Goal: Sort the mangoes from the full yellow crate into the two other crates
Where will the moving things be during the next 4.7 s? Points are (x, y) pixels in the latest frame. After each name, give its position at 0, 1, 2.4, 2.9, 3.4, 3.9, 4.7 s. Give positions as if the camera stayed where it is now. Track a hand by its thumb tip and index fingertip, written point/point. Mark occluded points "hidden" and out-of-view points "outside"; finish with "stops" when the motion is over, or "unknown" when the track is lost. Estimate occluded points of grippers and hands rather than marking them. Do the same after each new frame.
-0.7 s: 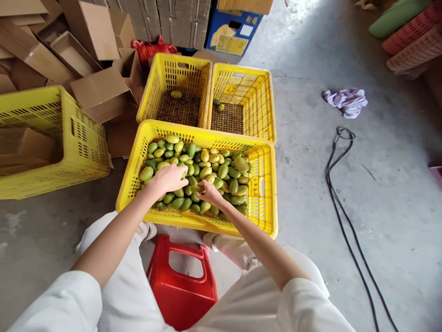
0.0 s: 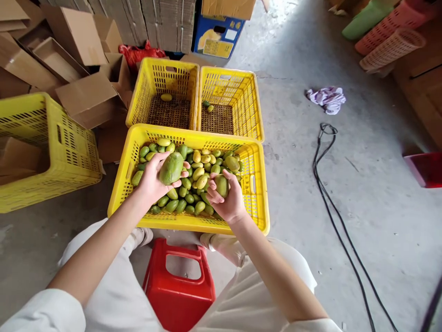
large green mango: (171, 168) (176, 162) (180, 170) (177, 170) (175, 170) (167, 161) (156, 161)
small yellow-green mango: (221, 185) (225, 177) (233, 183) (228, 181) (224, 188) (238, 179) (251, 180)
left hand: (173, 150)/(179, 159) (173, 143)/(176, 155) (179, 156)/(189, 152) (172, 147)/(185, 161) (171, 144)/(184, 164) (166, 141)/(175, 155) (157, 141)/(164, 148)
right hand: (219, 168)/(214, 177) (228, 180)/(228, 167) (232, 166)/(233, 171) (230, 166)/(226, 167) (221, 168)/(219, 173) (232, 162)/(233, 168) (247, 162)/(243, 162)

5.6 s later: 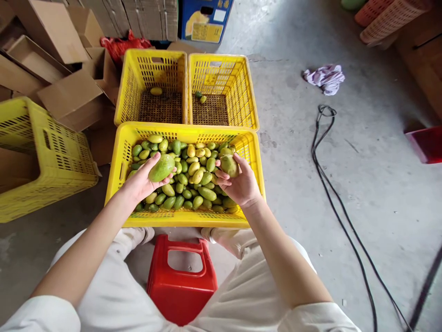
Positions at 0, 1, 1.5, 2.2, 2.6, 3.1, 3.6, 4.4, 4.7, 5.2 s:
large green mango: (162, 168) (174, 180) (181, 176) (168, 170) (163, 174) (159, 175) (162, 173) (159, 177) (158, 173) (154, 170)
small yellow-green mango: (229, 166) (231, 168) (230, 169) (229, 169) (229, 170) (232, 172) (218, 164) (208, 168) stops
left hand: (163, 149)/(168, 160) (177, 163)/(186, 160) (183, 181)/(184, 167) (158, 156)/(172, 158) (160, 145)/(174, 162) (158, 145)/(168, 166) (167, 150)/(165, 164) (154, 160)/(164, 165) (158, 160)/(162, 162) (151, 157)/(160, 160)
right hand: (226, 151)/(225, 159) (227, 153)/(226, 160) (227, 153)/(226, 161) (232, 156)/(224, 153) (230, 154)/(224, 160) (232, 148)/(225, 165) (222, 155)/(219, 157) (212, 162)/(211, 157) (207, 166)/(205, 162) (220, 158)/(207, 159)

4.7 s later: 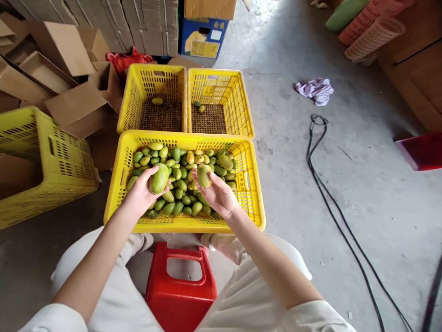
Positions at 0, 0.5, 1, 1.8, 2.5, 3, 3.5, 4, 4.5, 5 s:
large green mango: (159, 179) (156, 176) (158, 171) (147, 176) (144, 180) (165, 178) (154, 174) (164, 173) (148, 169) (147, 185)
small yellow-green mango: (204, 175) (204, 175) (211, 171) (220, 178) (218, 178) (212, 176) (211, 176) (209, 176) (214, 179) (216, 179)
left hand: (159, 167)/(163, 168) (152, 163)/(161, 167) (156, 162)/(155, 162) (142, 158)/(160, 155) (143, 169)/(153, 168) (163, 172)/(166, 169) (148, 156)/(159, 159) (157, 159)/(160, 155) (135, 152)/(150, 159) (147, 169)/(151, 164)
right hand: (206, 172)/(203, 168) (217, 165)/(206, 165) (216, 168)/(217, 160) (220, 162)/(216, 165) (220, 169)/(215, 168) (214, 166)/(209, 162) (214, 167)/(208, 164) (214, 171)/(208, 162) (214, 167)/(208, 165) (218, 169)/(210, 163)

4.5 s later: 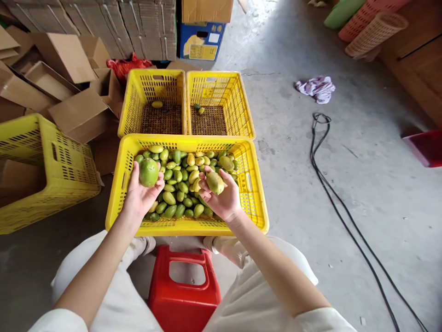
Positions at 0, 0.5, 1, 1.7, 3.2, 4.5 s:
large green mango: (148, 172) (147, 189) (163, 200) (163, 183) (170, 182) (177, 185)
left hand: (135, 156)/(149, 163) (148, 172)/(151, 168) (164, 184)/(162, 185) (158, 171)/(171, 167) (169, 170)/(172, 170) (169, 172)/(179, 170)

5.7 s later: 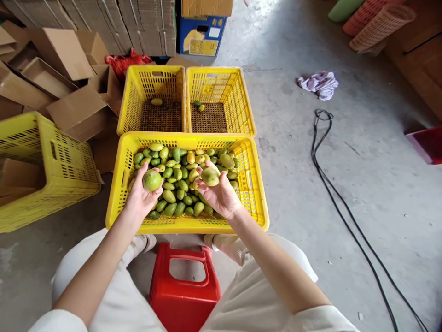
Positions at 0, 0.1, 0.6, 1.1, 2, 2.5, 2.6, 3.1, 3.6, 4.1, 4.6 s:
large green mango: (152, 180) (155, 181) (154, 180) (149, 187) (157, 182) (153, 184) (154, 183) (161, 179) (156, 171) (160, 176) (157, 179)
small yellow-green mango: (210, 176) (209, 175) (207, 175) (214, 181) (207, 180) (206, 187) (206, 188) (204, 180) (208, 176) (202, 184) (201, 183)
left hand: (149, 161)/(152, 168) (156, 166)/(154, 168) (153, 167)/(157, 164) (147, 170)/(152, 171) (160, 168)/(154, 167) (149, 171)/(160, 169) (151, 171)/(159, 170) (157, 171)/(163, 167) (153, 158)/(156, 162) (159, 169)/(157, 173) (167, 170)/(157, 175)
right hand: (219, 171)/(208, 164) (214, 169)/(206, 159) (211, 170)/(204, 163) (211, 164)/(208, 170) (205, 170)/(207, 170) (205, 173)/(198, 172) (204, 175)/(200, 174) (204, 171)/(203, 170) (207, 161)/(200, 163) (193, 176)/(200, 179) (196, 177)/(202, 176)

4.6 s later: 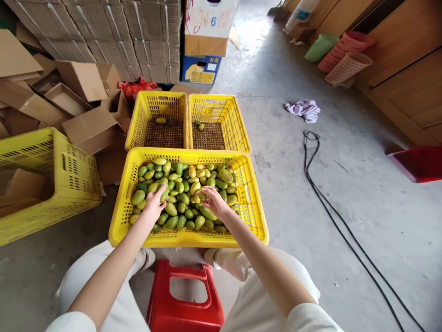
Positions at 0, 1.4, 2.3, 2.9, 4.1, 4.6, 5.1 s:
large green mango: (162, 191) (174, 185) (173, 188) (171, 190) (175, 194) stops
small yellow-green mango: (204, 196) (202, 188) (202, 189) (204, 189) (209, 188) stops
left hand: (173, 182)/(162, 187) (169, 180)/(172, 180) (172, 178)/(171, 181) (171, 178)/(174, 177) (173, 178)/(183, 183) (179, 180)/(180, 186) (179, 180)/(181, 189)
right hand: (199, 190)/(204, 189) (208, 188)/(199, 174) (205, 189)/(202, 179) (206, 182)/(197, 177) (208, 176)/(203, 188) (206, 174)/(201, 185) (211, 172)/(204, 185)

